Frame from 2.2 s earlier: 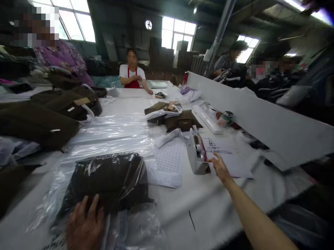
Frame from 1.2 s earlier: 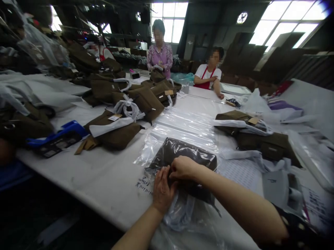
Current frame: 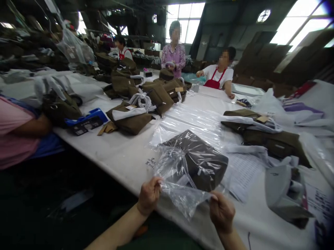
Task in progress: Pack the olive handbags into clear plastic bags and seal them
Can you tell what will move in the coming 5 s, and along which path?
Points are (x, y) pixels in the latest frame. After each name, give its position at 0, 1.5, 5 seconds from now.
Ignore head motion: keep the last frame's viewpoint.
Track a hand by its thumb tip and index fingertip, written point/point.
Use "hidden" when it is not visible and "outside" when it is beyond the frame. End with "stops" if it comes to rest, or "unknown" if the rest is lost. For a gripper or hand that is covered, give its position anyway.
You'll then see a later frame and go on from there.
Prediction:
left hand: (159, 182)/(163, 183) (178, 179)/(181, 165) unknown

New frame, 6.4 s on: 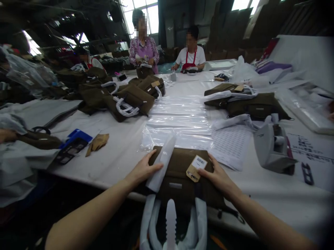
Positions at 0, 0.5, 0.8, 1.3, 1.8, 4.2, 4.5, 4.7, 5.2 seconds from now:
olive handbag with white-wrapped handles: (180, 179) (181, 177) (178, 169) (179, 171) (177, 171) hidden (175, 156) (176, 160) (175, 161)
left hand: (161, 163)/(155, 150) (156, 177)/(152, 161) (188, 149)/(188, 146) (122, 126)/(124, 127) (151, 180)/(150, 177) unknown
right hand: (199, 168)/(207, 152) (202, 177)/(212, 158) (197, 164)/(205, 149) (197, 164)/(203, 150) (195, 165)/(193, 155) unknown

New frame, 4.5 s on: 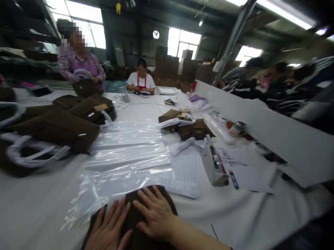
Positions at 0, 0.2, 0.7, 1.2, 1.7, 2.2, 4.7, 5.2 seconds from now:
olive handbag with white-wrapped handles: (133, 221) (135, 231) (135, 228) (135, 228) (135, 228) (135, 228) (135, 228) (130, 248)
clear plastic bag: (128, 163) (128, 163) (128, 163) (128, 163) (130, 163) (129, 165) (134, 210) (128, 233)
right hand: (136, 232)/(132, 207) (162, 197)/(159, 183) (183, 189)/(182, 178) (190, 188)/(185, 175) (171, 179)/(168, 179) (148, 173)/(150, 176) (180, 209)/(175, 192) unknown

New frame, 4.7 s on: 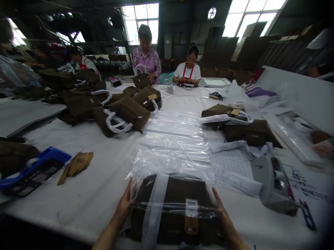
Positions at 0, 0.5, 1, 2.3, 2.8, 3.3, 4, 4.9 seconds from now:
olive handbag with white-wrapped handles: (173, 208) (175, 216) (177, 232) (177, 208) (167, 179) (171, 151) (172, 165) (172, 165)
clear plastic bag: (174, 182) (176, 191) (180, 215) (174, 187) (169, 166) (171, 160) (183, 168) (183, 168)
white sheet of small stickers: (232, 167) (232, 167) (232, 167) (232, 167) (232, 167) (232, 167) (232, 167) (227, 160)

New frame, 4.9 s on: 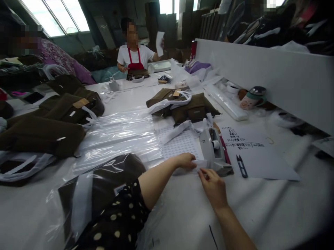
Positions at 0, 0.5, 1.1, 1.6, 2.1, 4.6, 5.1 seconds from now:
olive handbag with white-wrapped handles: (102, 194) (102, 194) (102, 194) (103, 204) (110, 199) outside outside
clear plastic bag: (104, 201) (104, 201) (104, 201) (88, 232) (94, 218) outside outside
white sheet of small stickers: (180, 149) (180, 151) (182, 153) (171, 171) stops
left hand: (196, 168)/(196, 165) (202, 173)/(197, 167) (196, 170)/(192, 160) outside (42, 234)/(48, 218) unknown
right hand: (200, 173)/(200, 170) (200, 176)/(201, 177) (204, 180)/(204, 181) (38, 223)/(67, 212) (48, 196)/(61, 202) unknown

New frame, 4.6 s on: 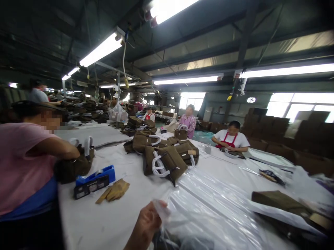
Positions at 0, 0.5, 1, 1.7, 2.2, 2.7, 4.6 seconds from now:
olive handbag with white-wrapped handles: (188, 243) outside (205, 214) outside outside outside outside
clear plastic bag: (196, 229) (201, 241) (212, 231) outside outside outside outside
left hand: (162, 207)/(167, 213) (160, 180)/(160, 186) (161, 212)/(161, 220) outside outside outside outside

